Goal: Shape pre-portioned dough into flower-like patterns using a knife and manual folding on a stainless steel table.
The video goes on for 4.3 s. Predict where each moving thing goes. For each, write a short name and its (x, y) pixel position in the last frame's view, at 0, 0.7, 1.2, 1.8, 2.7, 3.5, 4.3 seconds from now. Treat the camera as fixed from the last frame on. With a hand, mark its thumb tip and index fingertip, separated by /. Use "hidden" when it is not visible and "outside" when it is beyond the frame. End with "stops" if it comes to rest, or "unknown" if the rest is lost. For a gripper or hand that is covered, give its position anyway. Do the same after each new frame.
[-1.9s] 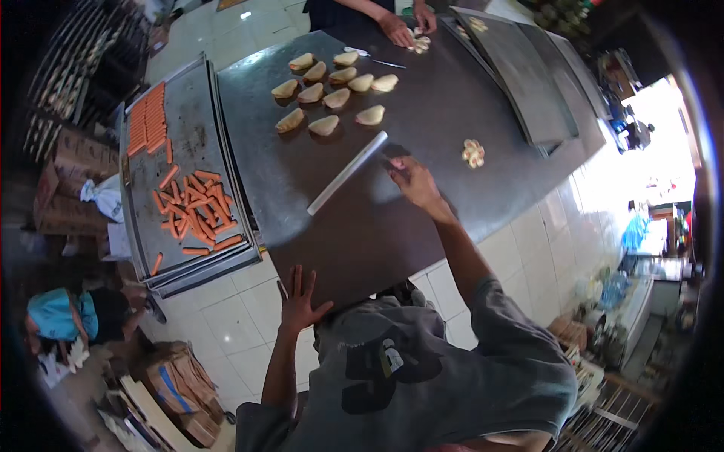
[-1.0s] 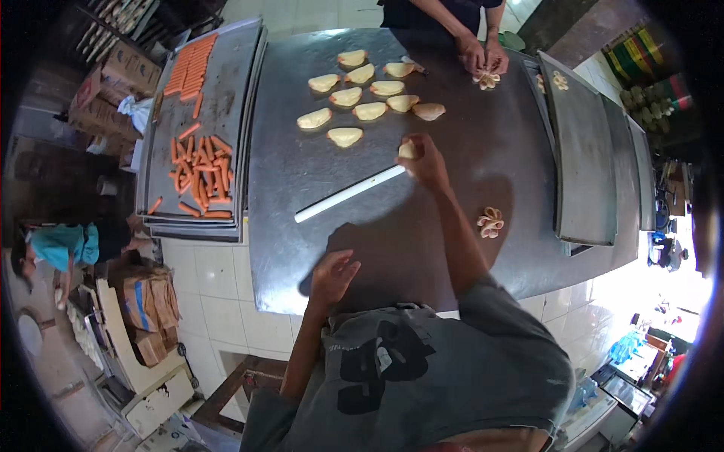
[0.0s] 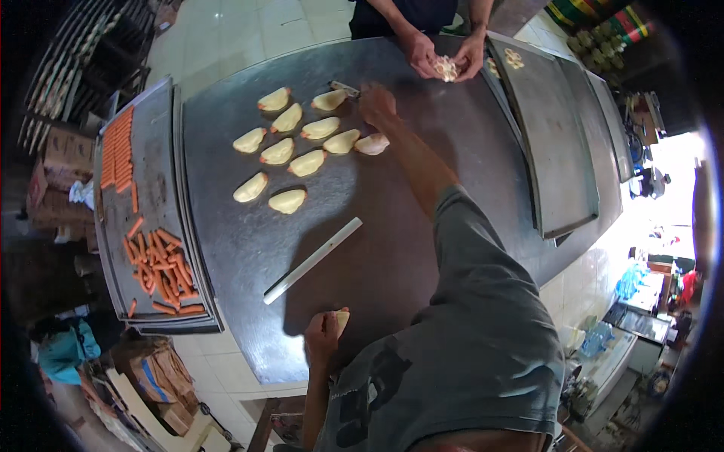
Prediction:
folded dough piece with sausage filling: (339, 321) (353, 324) (354, 309) (355, 300) stops
knife with pale handle: (355, 93) (471, 245) (425, 291) (416, 285) (419, 287) (468, 269) (465, 255)
left hand: (332, 314)/(331, 316) (347, 314)/(340, 314) (351, 296)/(344, 297) (353, 310)/(348, 292) (341, 315)/(337, 303) stops
right hand: (359, 99)/(361, 88) (479, 259)/(459, 217) (411, 320)/(414, 293) (410, 297)/(407, 300) (411, 297)/(411, 296) (457, 276)/(467, 267) (463, 253)/(464, 245)

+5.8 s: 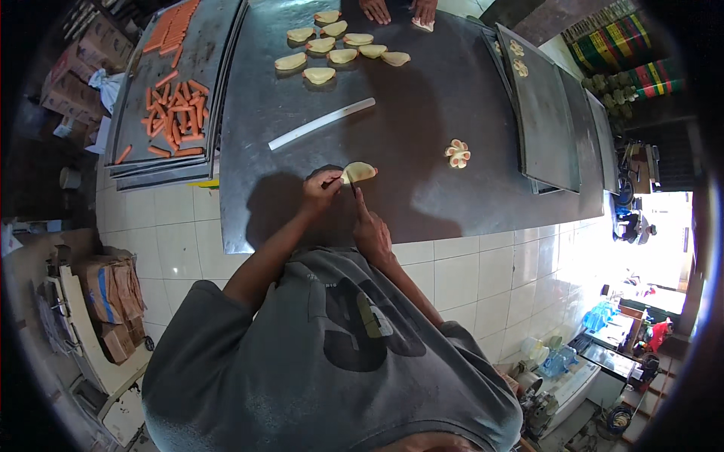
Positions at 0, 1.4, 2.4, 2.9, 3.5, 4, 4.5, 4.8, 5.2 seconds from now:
knife with pale handle: (354, 192) (364, 192) (357, 189) (371, 190) (378, 186) (374, 186) (372, 188) (377, 200) (369, 191)
left hand: (340, 180)/(341, 173) (351, 180)/(346, 171) (349, 183)/(346, 175) (354, 182)/(349, 172) (363, 181)/(359, 169) (364, 182)/(359, 170) (359, 184)/(356, 171) stops
right hand: (360, 220)/(360, 188) (371, 227)/(371, 191) (365, 216)/(362, 184) (378, 226)/(378, 192) (386, 219)/(384, 186) (382, 217)/(376, 185) (378, 217)/(374, 184) (383, 234)/(382, 200) (376, 220)/(372, 186)

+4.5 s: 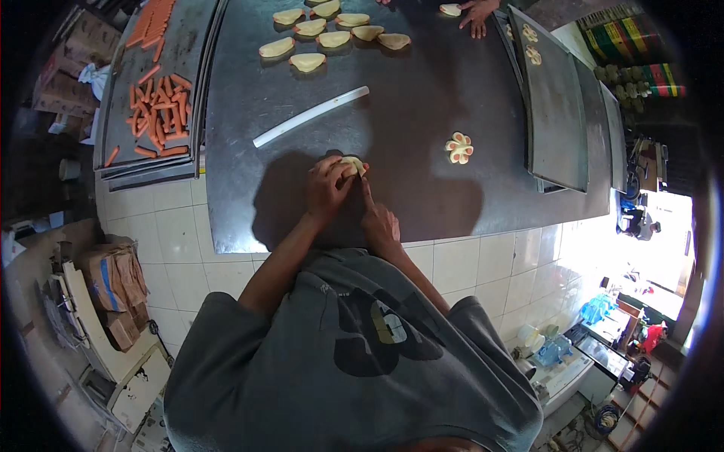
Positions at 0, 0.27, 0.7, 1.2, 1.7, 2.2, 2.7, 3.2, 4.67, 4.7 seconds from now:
knife with pale handle: (364, 184) (369, 197) (360, 188) (358, 184) (370, 209) (424, 151) (424, 99) (426, 138) stops
left hand: (351, 178)/(348, 164) (352, 179)/(347, 166) (349, 177)/(343, 164) (345, 180)/(342, 166) (347, 179)/(338, 159) (312, 187)/(300, 168) (310, 186)/(298, 170) (325, 182)/(313, 165) (334, 182)/(329, 165) (334, 182)/(330, 165)
right hand: (371, 212)/(367, 178) (375, 230)/(375, 195) (368, 217)/(365, 181) (364, 214)/(361, 179) (378, 242)/(378, 207) (419, 158)/(429, 142) (420, 116)/(426, 103) (422, 156)/(430, 144) (365, 166)/(366, 149) (365, 165)/(367, 147)

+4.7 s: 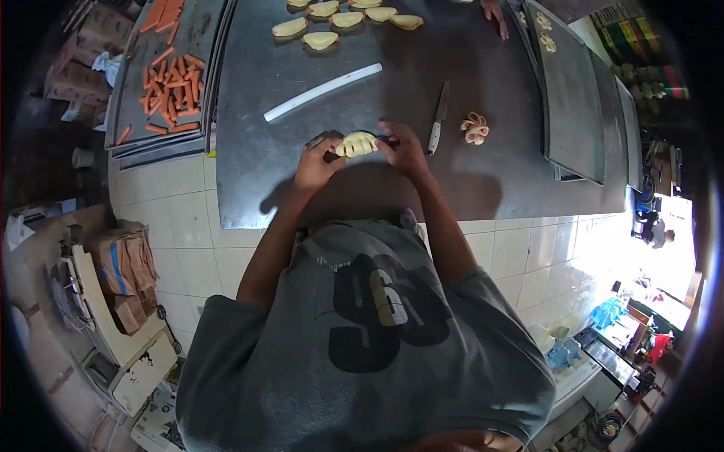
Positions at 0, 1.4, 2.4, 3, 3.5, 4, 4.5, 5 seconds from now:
knife with pale handle: (439, 118) (433, 128) (369, 174) (367, 172) (367, 172) (367, 169) (366, 171) (396, 175)
right hand: (377, 143)/(379, 125) (428, 139)/(445, 132) (374, 205)/(378, 173) (372, 205)/(374, 171) (372, 205)/(374, 171) (372, 203)/(374, 170) (370, 201)/(372, 173) (390, 194)/(412, 171)

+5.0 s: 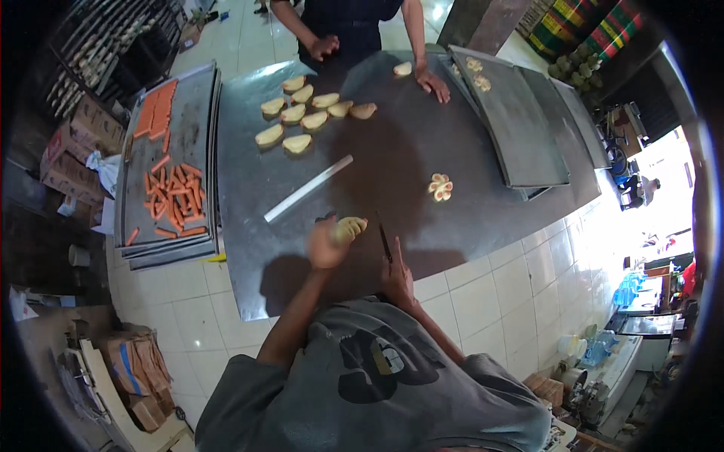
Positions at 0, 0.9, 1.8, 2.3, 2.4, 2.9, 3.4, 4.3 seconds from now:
knife with pale handle: (385, 243) (378, 236) (359, 239) (357, 238) (358, 240) (408, 216) (392, 158) hidden
left hand: (350, 237)/(334, 220) (351, 235)/(336, 216) (346, 234)/(342, 220) (346, 237)/(342, 225) (346, 237)/(342, 225) (331, 252)/(322, 234) (335, 251)/(322, 235) (344, 252)/(337, 233)
right hand: (384, 260)/(397, 236) (380, 251)/(382, 227) (369, 267)/(363, 240) (366, 268)/(359, 240) (369, 270)/(363, 242) (410, 239)/(415, 225) (395, 176)/(396, 165) (361, 247)/(349, 230)

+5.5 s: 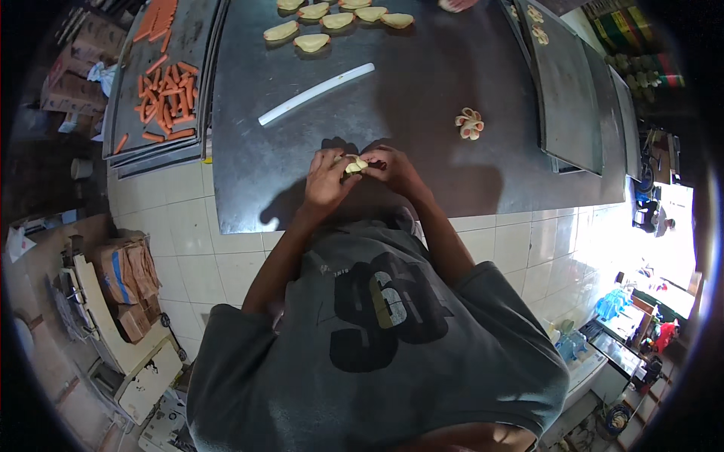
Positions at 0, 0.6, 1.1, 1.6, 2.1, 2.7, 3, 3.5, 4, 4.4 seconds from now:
folded dough piece with sausage filling: (355, 165) (343, 166) (342, 166) (339, 165) (335, 169) (343, 165) (344, 162) (341, 165) stops
left hand: (355, 176)/(352, 158) (321, 183)/(313, 164) (320, 175)/(323, 163) (324, 176)/(322, 165) (323, 176)/(321, 168) (324, 171)/(322, 161) (326, 170)/(324, 160) (322, 177)/(322, 165) (320, 177)/(320, 164) (318, 177)/(314, 167)
right hand: (364, 168)/(362, 158) (363, 167)/(364, 154) (362, 167)/(363, 155) (340, 170)/(341, 149) (328, 177)/(331, 161) (383, 163)/(384, 147) (364, 165)/(365, 145) (360, 169)/(359, 154) stops

